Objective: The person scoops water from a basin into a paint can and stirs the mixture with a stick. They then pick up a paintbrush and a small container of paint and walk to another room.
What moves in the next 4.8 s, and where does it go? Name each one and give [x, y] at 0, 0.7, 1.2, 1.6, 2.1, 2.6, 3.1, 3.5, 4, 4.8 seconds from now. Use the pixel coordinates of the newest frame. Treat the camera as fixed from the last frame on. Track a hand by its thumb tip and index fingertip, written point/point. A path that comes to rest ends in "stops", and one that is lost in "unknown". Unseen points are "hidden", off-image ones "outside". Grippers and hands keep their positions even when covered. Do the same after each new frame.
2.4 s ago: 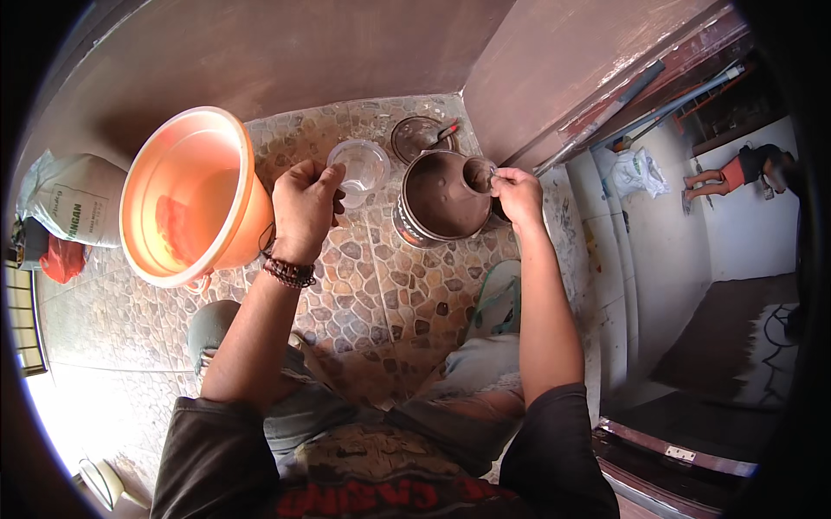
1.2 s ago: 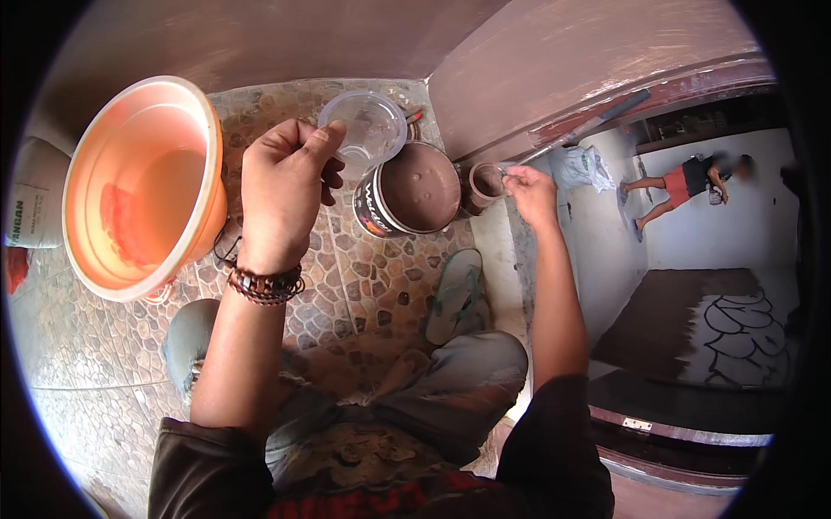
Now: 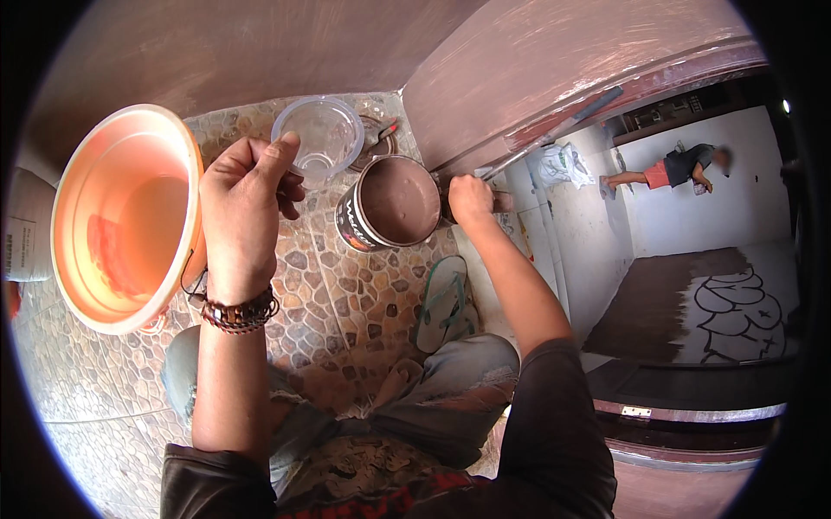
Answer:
clear plastic cup: [318, 136] [273, 115] [147, 111] [133, 115] [140, 101] [133, 116] [129, 134] [131, 137] [140, 124] [117, 111]
paint-stained small cup: [491, 201] [464, 176] [458, 183] [466, 170] [427, 171] [390, 119] [385, 145] stops
left hand: [291, 135]/[286, 168] [233, 128]/[243, 156] [110, 138]/[124, 151] [102, 142]/[114, 148] [114, 131]/[128, 135] [107, 151]/[123, 168] [104, 159]/[117, 182] [103, 164]/[116, 182] [113, 155]/[125, 170] [84, 153]/[98, 157]
right hand: [459, 186]/[460, 191] [474, 179]/[476, 176] [450, 180]/[453, 174] [448, 191]/[453, 186] [435, 209]/[440, 208] [412, 130]/[416, 128] [402, 153]/[405, 156] [395, 156]/[398, 153] [402, 148]/[407, 152] [460, 262]/[458, 244]

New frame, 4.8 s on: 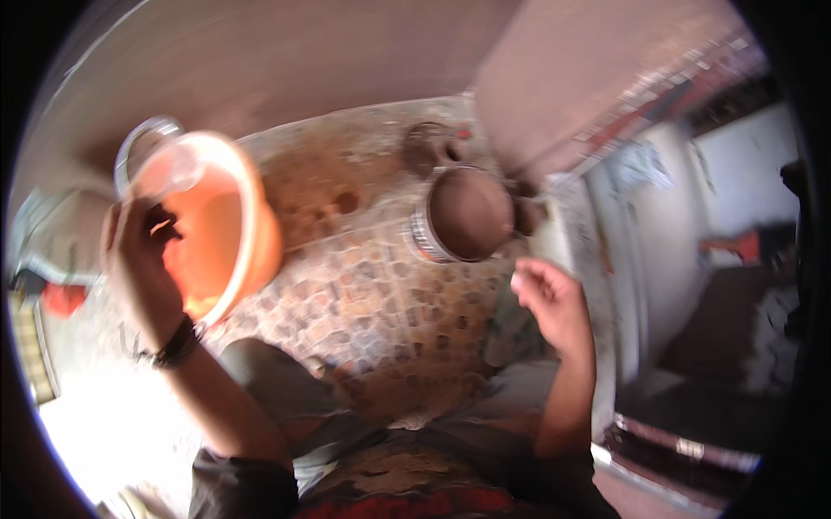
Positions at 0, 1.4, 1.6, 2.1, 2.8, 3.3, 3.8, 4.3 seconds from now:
clear plastic cup: [158, 157] [214, 211] [189, 197] [357, 150] [500, 190] [501, 194] [510, 198] [508, 198]
left hand: [133, 197]/[148, 198] [201, 203]/[201, 213] [171, 189]/[175, 200] [319, 128]/[321, 146] [497, 175]/[491, 183] [500, 183]/[486, 182] [511, 186]/[497, 181] [509, 187]/[496, 182]
right hand: [521, 286]/[523, 265] [495, 339]/[497, 300] [497, 338]/[501, 298] [498, 382]/[499, 341] [515, 402]/[514, 361] [527, 402]/[524, 363] [530, 395]/[527, 354] [532, 392]/[529, 351]

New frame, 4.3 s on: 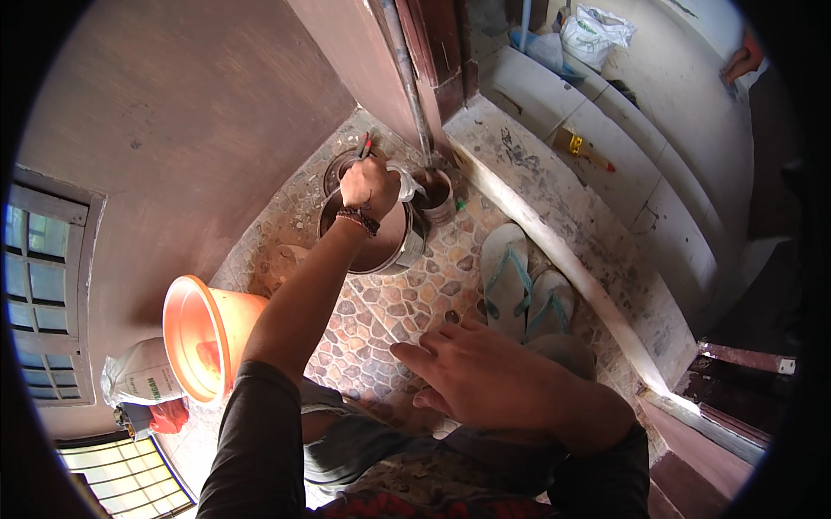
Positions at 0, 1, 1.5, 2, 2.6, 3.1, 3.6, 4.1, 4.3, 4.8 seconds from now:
clear plastic cup: [401, 183] [380, 182] [376, 173] [327, 229] [293, 259] [280, 267] [270, 267] [251, 269] [225, 269] [192, 283]
long stirring stick with dark grip: [412, 88] [412, 88] [412, 88] [417, 88] [399, 95] [419, 88] [426, 90] [418, 91] [425, 85] [429, 83]
left hand: [391, 174]/[380, 178] [403, 176]/[395, 182] [407, 185]/[396, 192] [311, 239]/[323, 252] [280, 271]/[291, 287] [267, 280]/[279, 296] [257, 279]/[268, 294] [237, 282]/[249, 295] [211, 287]/[226, 297] [180, 300]/[192, 317]
right hand: [423, 396]/[406, 349] [432, 391]/[415, 344] [437, 352]/[433, 298] [399, 131]/[432, 123] [407, 151]/[430, 149] [416, 150]/[434, 151] [417, 151]/[435, 152] [421, 150]/[439, 151] [417, 148]/[435, 149] [417, 145]/[436, 150]

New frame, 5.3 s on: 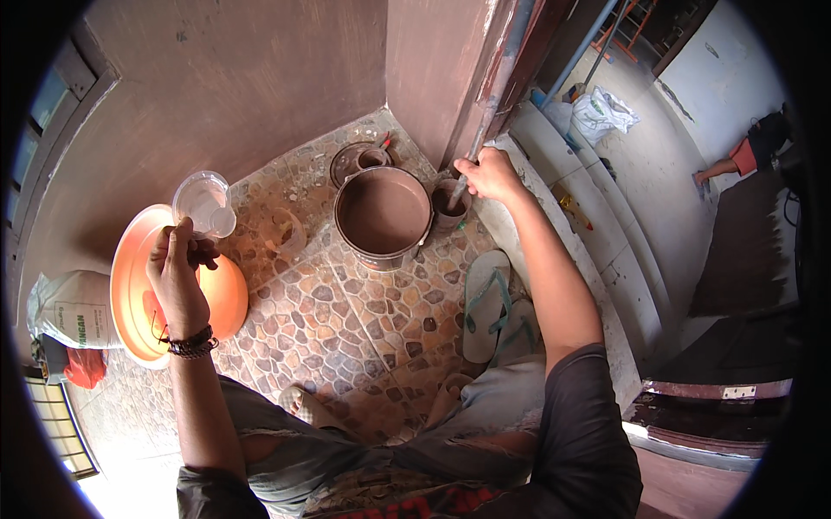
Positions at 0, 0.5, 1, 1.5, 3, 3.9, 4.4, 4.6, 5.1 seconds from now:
clear plastic cup: [205, 205] [213, 205] [215, 205] [217, 205] [228, 206] stops
long stirring stick with dark grip: [491, 106] [491, 106] [501, 109] [496, 112] [543, 95] stops
left hand: [183, 219]/[191, 245] [190, 220]/[198, 245] [194, 221]/[199, 247] [196, 221]/[202, 247] [206, 218]/[218, 237] stops
right hand: [459, 162]/[469, 168] [460, 158]/[472, 163] [459, 158]/[468, 164] [459, 156]/[473, 169] [507, 101]/[516, 113] stops

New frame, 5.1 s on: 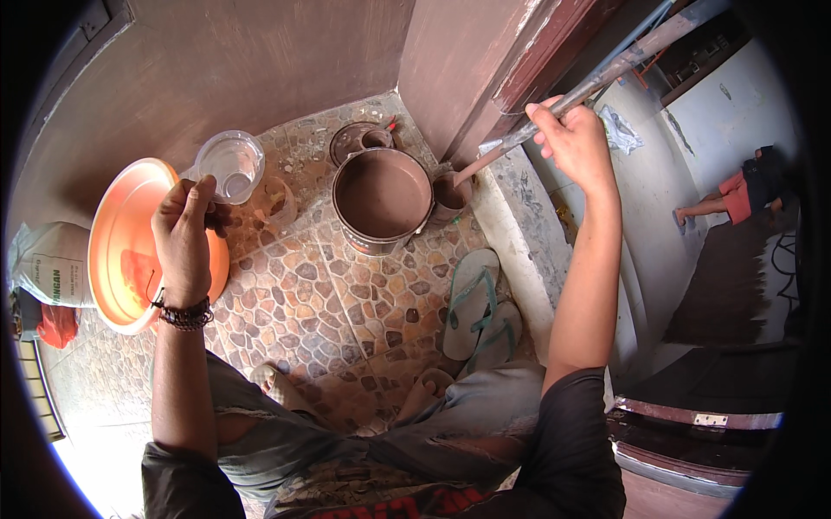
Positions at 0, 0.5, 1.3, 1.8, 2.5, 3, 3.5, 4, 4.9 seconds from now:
clear plastic cup: [230, 167] [232, 167] [233, 166] [233, 166] [234, 166] [233, 166] [236, 167] [239, 159] [215, 135]
long stirring stick with dark grip: [569, 101] [570, 105] [567, 105] [565, 104] [564, 104] [562, 103] [560, 104] [586, 119] [440, 25]
right hand: [528, 107]/[535, 119] [534, 114]/[534, 123] [532, 116]/[533, 125] [530, 116]/[530, 124] [529, 115]/[530, 125] [526, 115]/[528, 123] [524, 116]/[527, 126] [557, 116]/[559, 124] [403, 67]/[413, 73]

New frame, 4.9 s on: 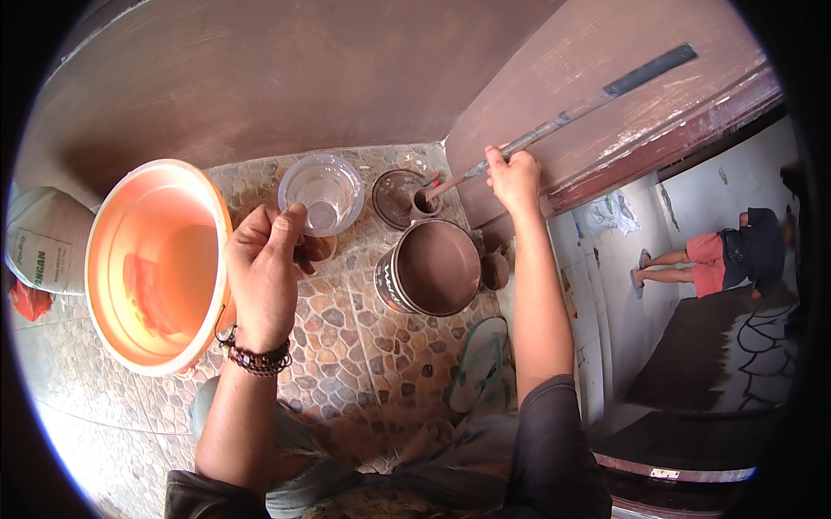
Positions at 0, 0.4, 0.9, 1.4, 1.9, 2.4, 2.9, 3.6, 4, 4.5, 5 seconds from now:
clear plastic cup: [321, 195] [313, 189] [320, 192] [313, 195] [309, 191] [197, 160] [268, 187] [162, 250] [178, 254] [184, 247] [186, 245]
long stirring stick with dark grip: [545, 130] [527, 144] [532, 165] stops
left hand: [293, 205]/[302, 236] [286, 198]/[294, 229] [297, 200]/[300, 233] [287, 202]/[292, 231] [282, 199]/[288, 230] [169, 194]/[186, 218] [243, 196]/[249, 211] [153, 251]/[150, 261] [178, 253]/[171, 258] [192, 241]/[185, 258] [187, 237]/[183, 246]
right hand: [489, 149]/[492, 155] [476, 163]/[478, 172] [490, 172]/[489, 184] [491, 168]/[496, 184] [506, 193]/[513, 201] [417, 421]/[417, 383] [440, 406]/[441, 364] [466, 384]/[471, 360] [469, 370]/[472, 346] [474, 370]/[477, 348] unknown

